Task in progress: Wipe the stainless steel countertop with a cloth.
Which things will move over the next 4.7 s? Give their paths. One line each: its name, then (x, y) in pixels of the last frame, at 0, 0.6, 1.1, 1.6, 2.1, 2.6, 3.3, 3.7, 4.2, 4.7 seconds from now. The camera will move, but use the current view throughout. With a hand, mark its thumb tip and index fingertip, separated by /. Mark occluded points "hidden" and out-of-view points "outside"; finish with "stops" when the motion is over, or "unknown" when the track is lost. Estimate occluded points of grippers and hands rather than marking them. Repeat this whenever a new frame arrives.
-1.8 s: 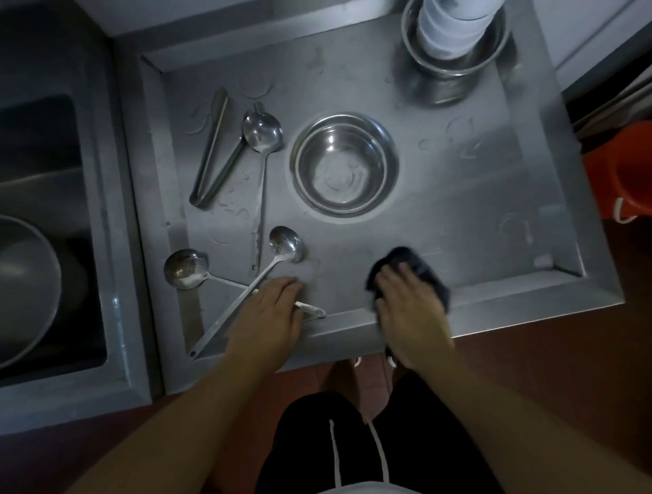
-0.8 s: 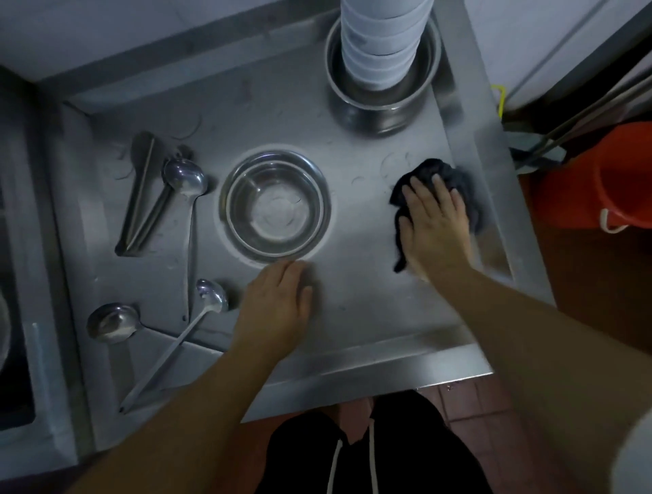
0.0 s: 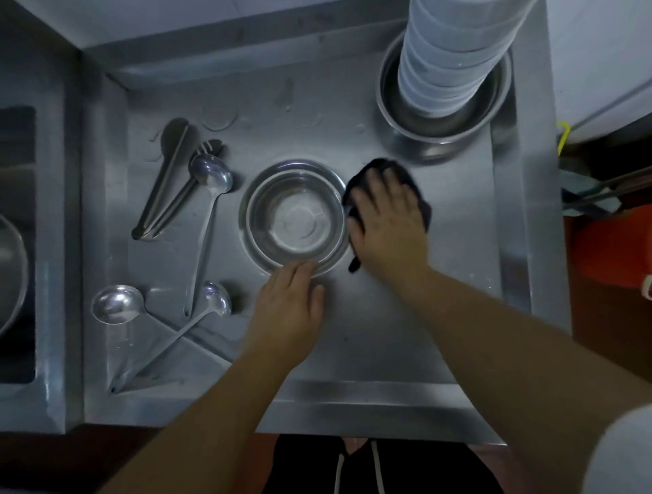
dark cloth: (385, 196) (461, 258) (401, 194) (476, 287) (475, 288) (469, 213) (407, 137) (414, 94) (454, 245) (462, 289)
steel pot with stacked white bowls: (444, 81) (444, 81) (444, 81) (445, 79) (349, 98) (305, 101) (305, 104) (305, 98) (363, 81) (439, 77)
left hand: (315, 288)/(310, 266) (325, 267)/(323, 248) (309, 187)/(311, 172) (400, 115)/(393, 121) (305, 116)/(302, 120) (273, 111)/(271, 119) (274, 112)/(271, 101) (273, 107)/(268, 107) (328, 108)/(324, 105) (385, 113)/(386, 93)
right hand: (354, 214)/(360, 190) (430, 268)/(450, 239) (376, 210)/(387, 180) (444, 297)/(464, 273) (440, 299)/(461, 275) (432, 224)/(453, 196) (386, 172)/(373, 144) (383, 117)/(385, 90) (425, 264)/(430, 232) (429, 308)/(438, 276)

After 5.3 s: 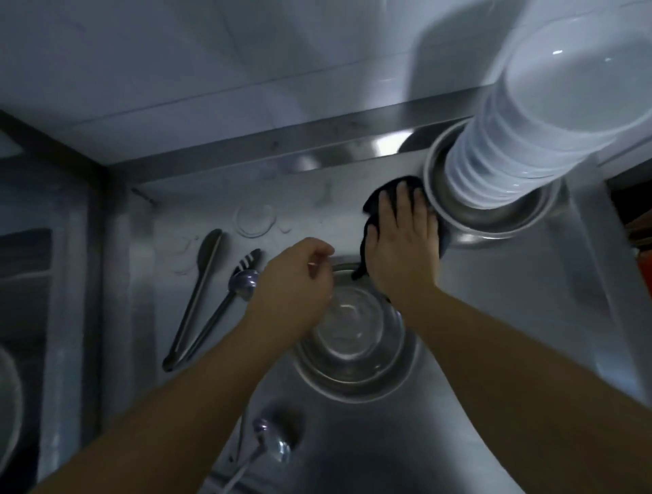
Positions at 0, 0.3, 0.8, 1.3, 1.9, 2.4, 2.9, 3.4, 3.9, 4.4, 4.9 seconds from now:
dark cloth: (402, 214) (333, 186) (380, 196) (466, 382) outside outside stops
steel ladle: (255, 458) (255, 458) (255, 458) (255, 458) (255, 458) (225, 489) (247, 470) (275, 478) (504, 412) (526, 378) (516, 374)
left hand: (326, 260)/(333, 249) (255, 241)/(274, 229) (266, 256)/(285, 248) (295, 363)/(308, 352) outside outside outside outside outside/(279, 463) outside/(354, 465) outside/(343, 483)
right hand: (375, 226)/(389, 195) (304, 200)/(314, 167) (354, 209)/(361, 178) (438, 394)/(441, 352) outside/(397, 474) outside outside outside (504, 468)/(494, 448) (534, 426)/(519, 402) (530, 410)/(518, 400)

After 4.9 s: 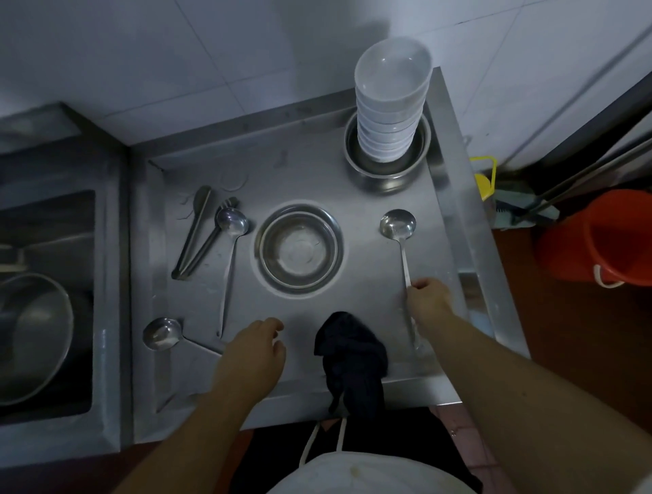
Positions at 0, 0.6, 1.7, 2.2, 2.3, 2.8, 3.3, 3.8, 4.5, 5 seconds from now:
steel ladle: (200, 345) (200, 345) (198, 346) (288, 297) (322, 287) (415, 280) (407, 272) stops
steel ladle: (229, 267) (229, 267) (229, 267) (229, 267) (229, 267) (229, 267) (229, 267) (229, 267) (230, 261) (271, 269)
left hand: (276, 338)/(280, 323) (224, 349)/(232, 333) (129, 379)/(133, 379) (189, 330)/(192, 324) (212, 318)/(215, 313) (289, 310)/(289, 301) (282, 323)/(281, 309) (227, 329)/(229, 318) (134, 344)/(143, 334) (156, 330)/(165, 320)
right hand: (411, 292)/(406, 289) (381, 284)/(382, 279) (217, 354)/(219, 354) (299, 308)/(292, 308) (334, 303)/(325, 301) (417, 302)/(409, 293) (412, 289)/(408, 285) (346, 272)/(348, 268) (231, 276)/(238, 277) (276, 279)/(268, 276)

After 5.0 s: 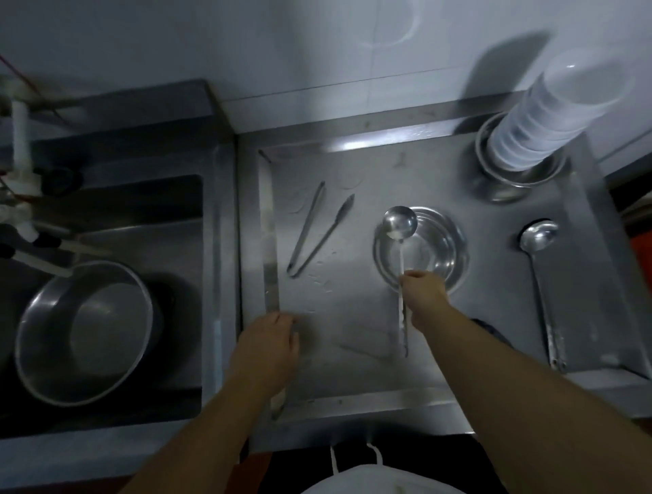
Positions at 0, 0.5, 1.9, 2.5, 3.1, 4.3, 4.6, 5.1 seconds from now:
dark cloth: (491, 332) (491, 332) (491, 332) (491, 332) (483, 347) (485, 358) (462, 339) (322, 360)
steel ladle: (401, 270) (547, 290) (540, 284) stops
steel tongs: (316, 232) (316, 232) (315, 229) (320, 224) (447, 236) (490, 249) stops
left hand: (293, 328)/(293, 318) (403, 308)/(402, 292) (318, 280)/(309, 273) (304, 255)/(295, 249) (433, 273)/(419, 266) (454, 281)/(442, 282) (353, 310)/(351, 305) (244, 301)/(252, 299)
right hand: (403, 281)/(398, 277) (546, 304)/(543, 305) (447, 276)/(450, 272) (405, 291)/(408, 286) (488, 332)/(487, 325) (478, 388)/(476, 353) (451, 364)/(456, 325) (333, 386)/(327, 356)

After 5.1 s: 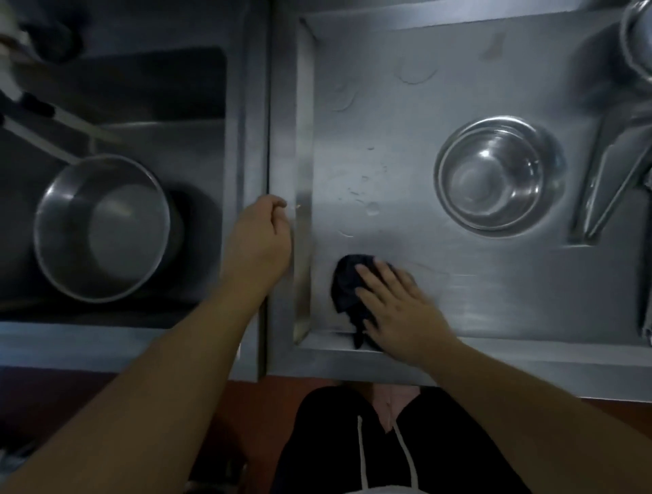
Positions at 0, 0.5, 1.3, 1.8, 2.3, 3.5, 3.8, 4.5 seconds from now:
dark cloth: (361, 290) (292, 308) (282, 248) (335, 303) (366, 123) (360, 41) (337, 126) (298, 98)
left hand: (277, 208)/(286, 207) (238, 213)/(247, 204) (264, 203)/(270, 196) (309, 213)/(310, 209) (316, 192)/(313, 185) (315, 113)/(312, 113) (295, 101)/(289, 99) (269, 137)/(270, 134)
right hand: (367, 321)/(363, 289) (294, 339)/(293, 300) (278, 272)/(286, 244) (336, 325)/(330, 302) (359, 138)/(359, 112) (345, 69)/(355, 42) (326, 170)/(309, 144) (296, 132)/(283, 112)

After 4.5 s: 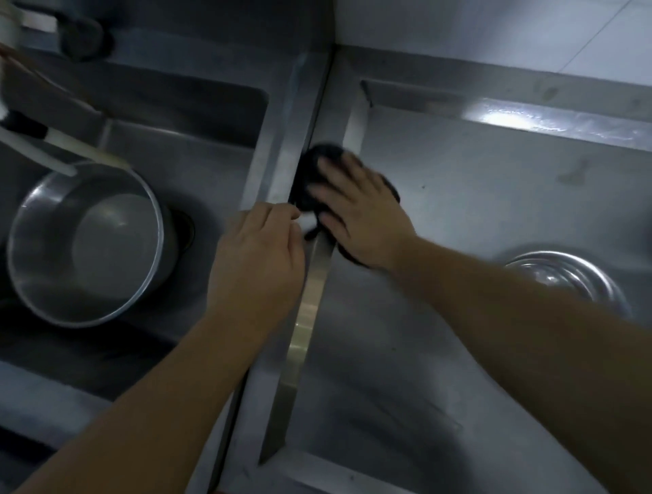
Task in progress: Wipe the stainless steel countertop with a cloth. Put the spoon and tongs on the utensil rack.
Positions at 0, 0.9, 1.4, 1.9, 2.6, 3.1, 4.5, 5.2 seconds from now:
dark cloth: (334, 194) (455, 237) (380, 438) outside hidden hidden hidden hidden
left hand: (288, 230)/(290, 221) (344, 275)/(344, 262) (335, 393)/(324, 383) outside/(404, 487) unknown
right hand: (323, 211)/(314, 183) (437, 249)/(455, 222) (372, 472)/(359, 428) outside unknown

